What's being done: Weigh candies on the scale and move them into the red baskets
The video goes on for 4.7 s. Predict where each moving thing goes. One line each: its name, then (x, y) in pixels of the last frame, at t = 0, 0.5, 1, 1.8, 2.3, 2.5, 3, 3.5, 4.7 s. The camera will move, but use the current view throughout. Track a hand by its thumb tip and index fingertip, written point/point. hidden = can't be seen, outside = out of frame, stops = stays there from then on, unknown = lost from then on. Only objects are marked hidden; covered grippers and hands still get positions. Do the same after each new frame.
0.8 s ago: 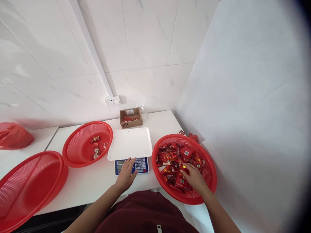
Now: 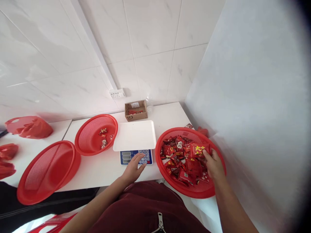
red packet with large yellow characters: (198, 151) (145, 175) (138, 152) (133, 139) stops
yellow and white candy packet: hidden hidden hidden hidden (183, 152) (192, 152) (134, 148) (131, 142) (119, 144)
red candy with white pattern: hidden hidden hidden hidden hidden hidden (127, 158) (120, 156) hidden
red candy packet with white label: hidden hidden hidden hidden hidden hidden (129, 161) (122, 159) (104, 160)
left hand: (144, 164)/(146, 156) (144, 171)/(146, 167) (133, 147)/(136, 145) (123, 154)/(124, 147) (125, 154)/(126, 148) (127, 154)/(128, 149) (129, 147)/(135, 146) (121, 149)/(126, 147) (111, 145)/(111, 151)
right hand: (202, 149)/(202, 145) (145, 167)/(144, 166) (165, 151)/(163, 149) (167, 153)/(175, 147) (179, 151)/(181, 150) (184, 150)/(187, 150) (128, 151)/(131, 148) (126, 147)/(128, 148) (121, 145)/(127, 150)

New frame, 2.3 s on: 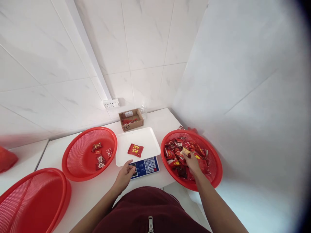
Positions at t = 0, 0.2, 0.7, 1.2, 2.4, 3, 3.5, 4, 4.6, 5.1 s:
yellow and white candy packet: (186, 152) (195, 150) (147, 157) (142, 152) (137, 156) (135, 158) (136, 157) (136, 153) stops
red candy with white pattern: hidden hidden (141, 170) (134, 170) hidden hidden hidden hidden hidden hidden
red candy packet with white label: hidden hidden (144, 173) (137, 172) (125, 178) (123, 179) (124, 178) (124, 177) stops
left hand: (136, 167)/(134, 161) (138, 167)/(135, 161) (142, 158)/(145, 156) (134, 162)/(136, 158) (131, 158)/(129, 166) (129, 160)/(129, 165) (130, 158)/(130, 164) (129, 158)/(131, 162) (130, 158)/(128, 165) (132, 160)/(131, 164)
right hand: (183, 153)/(183, 151) (189, 150)/(189, 149) (143, 162)/(142, 158) (138, 158)/(139, 160) (140, 157)/(143, 162) (138, 158)/(141, 164) (139, 158)/(141, 163) (139, 154)/(141, 160) stops

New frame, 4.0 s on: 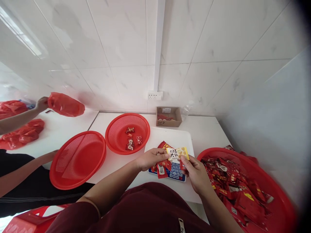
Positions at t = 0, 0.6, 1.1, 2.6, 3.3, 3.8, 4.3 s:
yellow and white candy packet: (177, 153) (176, 154) (177, 153) (180, 151) (181, 155) (182, 152) (181, 144)
red candy with white pattern: hidden hidden hidden hidden (154, 160) (157, 151) (160, 151)
red candy packet with white label: (161, 170) (161, 170) (163, 171) (164, 166) (150, 168) (155, 165) (155, 166)
small orange-red candy: hidden hidden hidden (155, 167) (144, 171) (147, 167) hidden
left hand: (172, 155)/(170, 160) (172, 156)/(166, 161) (174, 159)/(169, 161) (171, 152)/(166, 154) (156, 158)/(154, 155) (159, 151)/(159, 149) (161, 153)/(160, 149)
right hand: (181, 156)/(179, 162) (180, 156)/(180, 163) (180, 156)/(180, 162) (183, 154)/(183, 160) (181, 158)/(183, 164) (183, 156)/(184, 161) (180, 154)/(178, 153)

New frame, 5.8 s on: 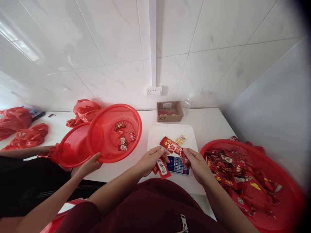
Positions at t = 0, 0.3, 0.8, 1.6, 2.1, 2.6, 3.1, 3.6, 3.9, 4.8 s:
red candy with white pattern: (177, 150) (181, 142) stops
red candy packet with white label: (163, 168) (162, 161) (168, 158) (174, 153) (175, 155) (174, 155) (171, 154) (168, 152) (171, 151) (188, 152)
small orange-red candy: (155, 170) (154, 166) (158, 166) (157, 165) (157, 166) (157, 167) (158, 164) (158, 161) (158, 161) (168, 169)
left hand: (165, 148)/(167, 155) (162, 149)/(164, 150) (170, 156)/(168, 145) (170, 150)/(167, 156) (170, 151)/(166, 156) (169, 150)/(166, 156) (168, 146)/(168, 146) (163, 149)/(167, 143) (164, 145)/(165, 141) (167, 162)/(168, 150)
right hand: (183, 148)/(182, 156) (183, 146)/(182, 149) (170, 159)/(175, 165) (177, 153)/(175, 159) (177, 155)/(174, 160) (177, 155)/(173, 158) (177, 158)/(172, 151) (176, 156)/(171, 156) (176, 155)/(175, 160) (166, 163)/(169, 169)

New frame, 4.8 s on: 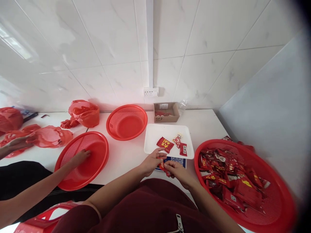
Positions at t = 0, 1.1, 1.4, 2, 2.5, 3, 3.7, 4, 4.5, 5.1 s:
red packet with large yellow characters: (165, 144) (165, 144) (165, 144) (165, 144) (165, 144) (165, 142) (172, 139) (170, 137) hidden hidden
yellow and white candy packet: (178, 137) (178, 137) (178, 137) (178, 137) (178, 137) (178, 137) (157, 129) (148, 126) (137, 122) (125, 119)
red candy packet with white label: (184, 150) (184, 150) (184, 150) (184, 150) (184, 150) (186, 147) (186, 143) (182, 139) (155, 135) (133, 133)
small orange-red candy: (165, 169) (169, 154) (170, 157) (175, 147) (123, 130) stops
left hand: (164, 162)/(165, 150) (166, 152)/(164, 143) (162, 159)/(160, 147) (158, 161)/(157, 152) (160, 160)/(158, 147) (182, 151)/(178, 135) (185, 146)/(180, 140) (182, 142)/(177, 138) (140, 122)/(137, 118) (166, 153)/(165, 144)
right hand: (162, 163)/(165, 169) (171, 155)/(174, 161) (173, 156)/(174, 162) (176, 149)/(178, 144) (184, 149)/(183, 144) (210, 181)/(208, 176) (207, 180)/(201, 177) (207, 180)/(202, 177) (207, 179)/(203, 177) (206, 171)/(209, 162)

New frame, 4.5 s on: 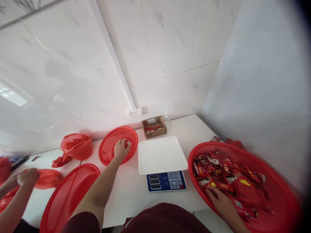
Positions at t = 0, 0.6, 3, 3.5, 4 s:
yellow and white candy packet: (128, 143) (117, 143) stops
red candy packet with white label: (147, 153) (126, 155) stops
red candy with yellow lettering: hidden hidden (149, 162) (140, 165) (143, 174)
left hand: (129, 143)/(126, 140) (159, 170)/(157, 160) (143, 170)/(150, 174) (130, 164)/(134, 173) (129, 183)/(135, 187)
right hand: (206, 190)/(204, 188) (204, 180)/(205, 169) (153, 162)/(156, 167) unknown

